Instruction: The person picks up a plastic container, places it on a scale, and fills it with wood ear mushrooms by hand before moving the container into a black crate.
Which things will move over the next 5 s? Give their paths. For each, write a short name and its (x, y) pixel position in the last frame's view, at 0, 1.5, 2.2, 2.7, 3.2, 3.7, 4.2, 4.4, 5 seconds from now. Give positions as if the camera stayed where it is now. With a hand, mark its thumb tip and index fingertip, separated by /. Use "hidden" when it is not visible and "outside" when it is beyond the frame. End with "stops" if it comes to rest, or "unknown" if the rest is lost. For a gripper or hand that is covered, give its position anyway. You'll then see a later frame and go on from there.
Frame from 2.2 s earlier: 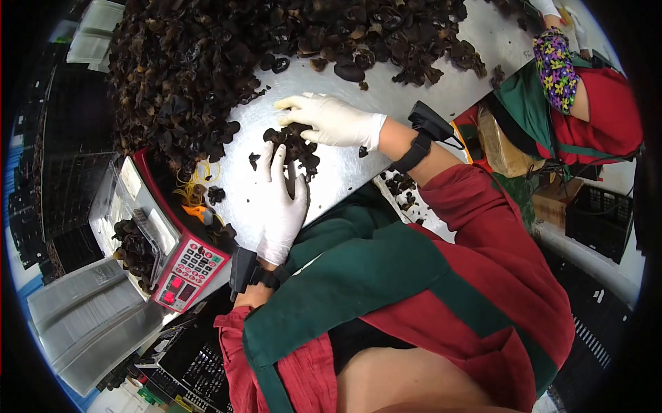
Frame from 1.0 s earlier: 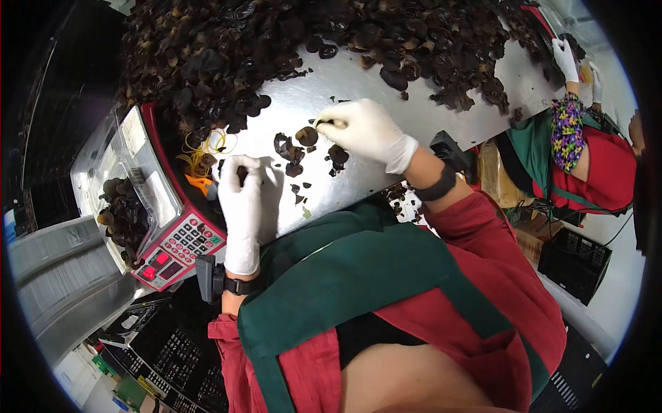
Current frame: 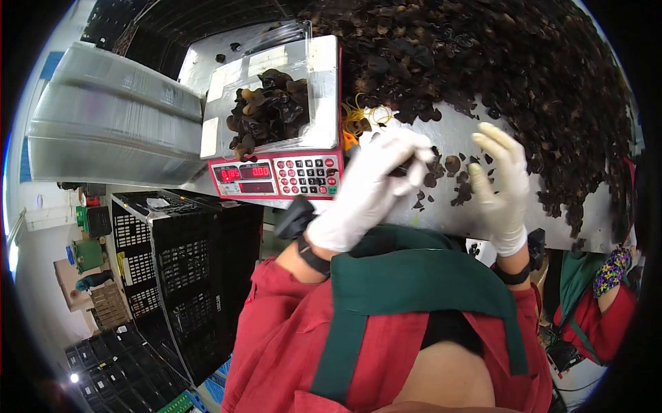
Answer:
clear plastic clamshell container: (269, 109) (260, 108) (236, 111) (247, 122) (237, 167) (110, 302) (160, 314) (162, 314) (164, 305)
small clump of wood ear mushrooms: (246, 145) (209, 94) (194, 158) (197, 154) (203, 229) hidden hidden hidden hidden
left hand: (406, 142)/(413, 140) (230, 66)/(226, 78) (226, 152)/(217, 136) (224, 144)/(225, 136) (227, 219)/(210, 198) (116, 325)/(108, 315) (167, 324)/(165, 316) (171, 308)/(172, 301) (179, 299)/(179, 291)
right hand: (476, 164)/(480, 138) (315, 137)/(334, 141) (306, 126)/(315, 140) (317, 122)/(321, 137) (309, 163)/(323, 173) (215, 186)/(230, 181) (244, 165)/(251, 165) (269, 157)/(275, 159) (293, 154)/(293, 158)

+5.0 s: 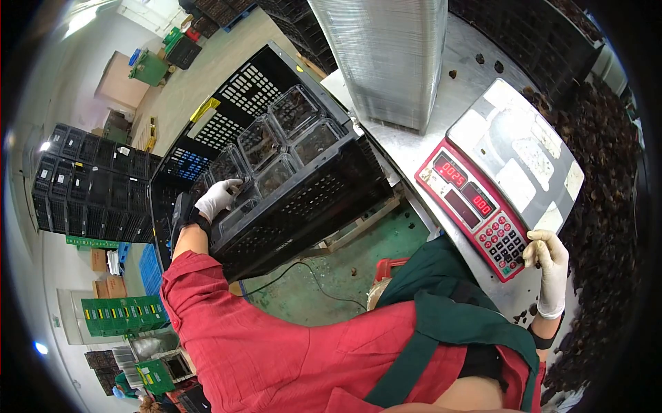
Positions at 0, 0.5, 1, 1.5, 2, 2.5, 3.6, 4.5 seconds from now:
left hand: (233, 199)/(241, 191) (214, 237)/(216, 234) (221, 229)/(223, 230) (214, 215)/(216, 217) (236, 193)/(242, 189) unknown
right hand: (538, 240)/(529, 237) (538, 238)/(529, 237) (541, 235)/(531, 235) (543, 233)/(532, 233) (543, 233)/(532, 233) (542, 249)/(531, 244) (547, 317)/(543, 309) (539, 323)/(543, 321)

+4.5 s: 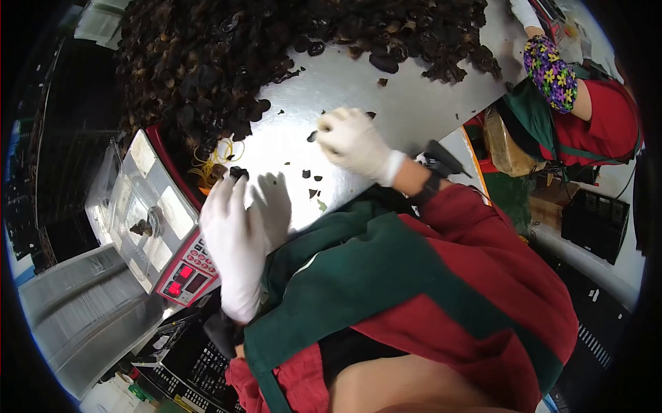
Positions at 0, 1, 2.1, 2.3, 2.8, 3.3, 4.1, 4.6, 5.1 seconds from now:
left hand: (242, 208)/(233, 178) (281, 173)/(285, 161) (328, 140)/(333, 117) (333, 135)/(324, 97) (321, 132)/(308, 94) (337, 89)/(338, 52) (328, 136)/(313, 94) (330, 106)/(324, 74) (342, 100)/(341, 94)
right hand: (326, 148)/(324, 141) (329, 150)/(320, 120) (380, 68)/(386, 47) (331, 103)/(331, 64) (485, 55)/(496, 45) (391, 32)/(398, 7) (412, 67)/(412, 53) (451, 42)/(445, 36) (438, 109)/(438, 99)

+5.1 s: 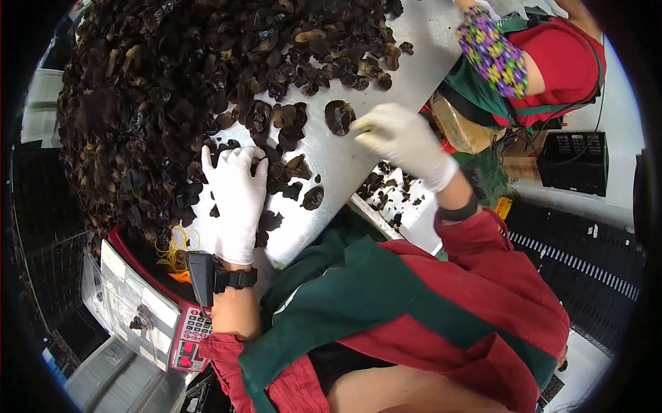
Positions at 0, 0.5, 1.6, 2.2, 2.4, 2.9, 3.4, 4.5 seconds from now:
left hand: (262, 161)/(259, 156) (252, 174)/(253, 163) (237, 210)/(234, 186) (232, 206)/(227, 207) (227, 212)/(223, 213) (221, 212)/(216, 206) (258, 225)/(254, 220) (278, 206)/(265, 181)
right hand: (359, 142)/(358, 128) (271, 159)/(264, 148) (380, 159)/(367, 137) (274, 171)/(274, 163) (262, 141)/(268, 133) (252, 131)/(245, 128) (269, 231)/(260, 215) (287, 180)/(291, 167)

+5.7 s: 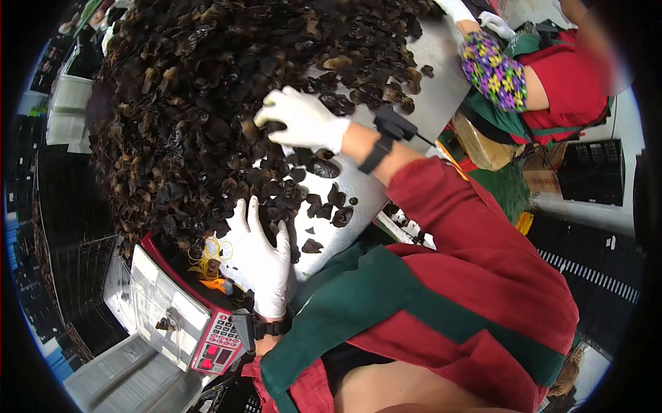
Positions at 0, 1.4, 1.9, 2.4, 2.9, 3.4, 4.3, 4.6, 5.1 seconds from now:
handful of wood ear mushrooms: hidden hidden (311, 122) (304, 100) (345, 130) (342, 212) (437, 203) (426, 190) (426, 190)
brown wood ear mushroom piece: hidden hidden hidden hidden hidden hidden (348, 63) (348, 63) (302, 77)
left hand: (276, 224)/(251, 199) (250, 223)/(245, 217) (268, 215)/(256, 202) (247, 166)/(249, 144) (244, 175)/(238, 161) (340, 213)/(336, 183) (386, 202)/(397, 177) (323, 216)/(329, 195) (296, 231)/(298, 212)
right hand: (275, 136)/(261, 121) (333, 129)/(335, 127) (314, 126)/(319, 118) (299, 112)/(294, 93) (364, 125)/(329, 116) (329, 202)/(309, 200) (434, 192)/(422, 193) (423, 146)/(421, 141) (305, 85)/(307, 72)

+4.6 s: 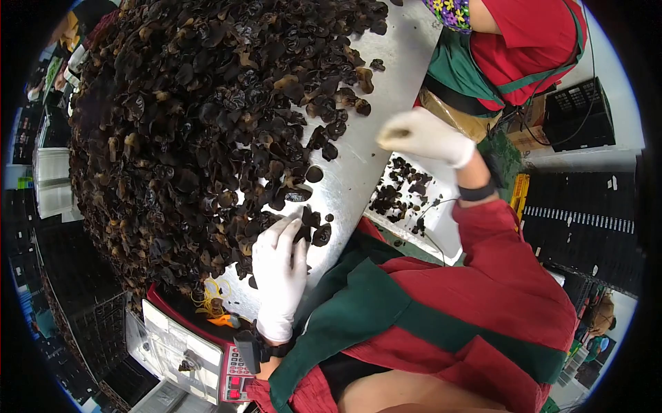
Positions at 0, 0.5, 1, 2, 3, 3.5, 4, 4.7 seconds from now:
brown wood ear mushroom piece: (287, 84) (249, 109) (361, 127) hidden hidden hidden hidden hidden
large handful of wood ear mushrooms: hidden hidden hidden hidden hidden (279, 169) (275, 180) (241, 192)
large handful of wood ear mushrooms: hidden hidden hidden hidden hidden (236, 240) (236, 240) (215, 261)
left hand: (298, 242)/(297, 222) (278, 261)/(274, 243) (280, 261)/(278, 245) (277, 264)/(272, 248) (268, 269)/(258, 250) (260, 274)/(234, 255) (279, 236)/(256, 215) (197, 249)/(208, 247)
right hand: (383, 148)/(381, 143) (255, 116)/(254, 103) (369, 135)/(378, 129) (354, 136)/(347, 124) (347, 114)/(343, 118) (282, 181)/(258, 149) (263, 177)/(261, 170) (235, 190)/(209, 179)

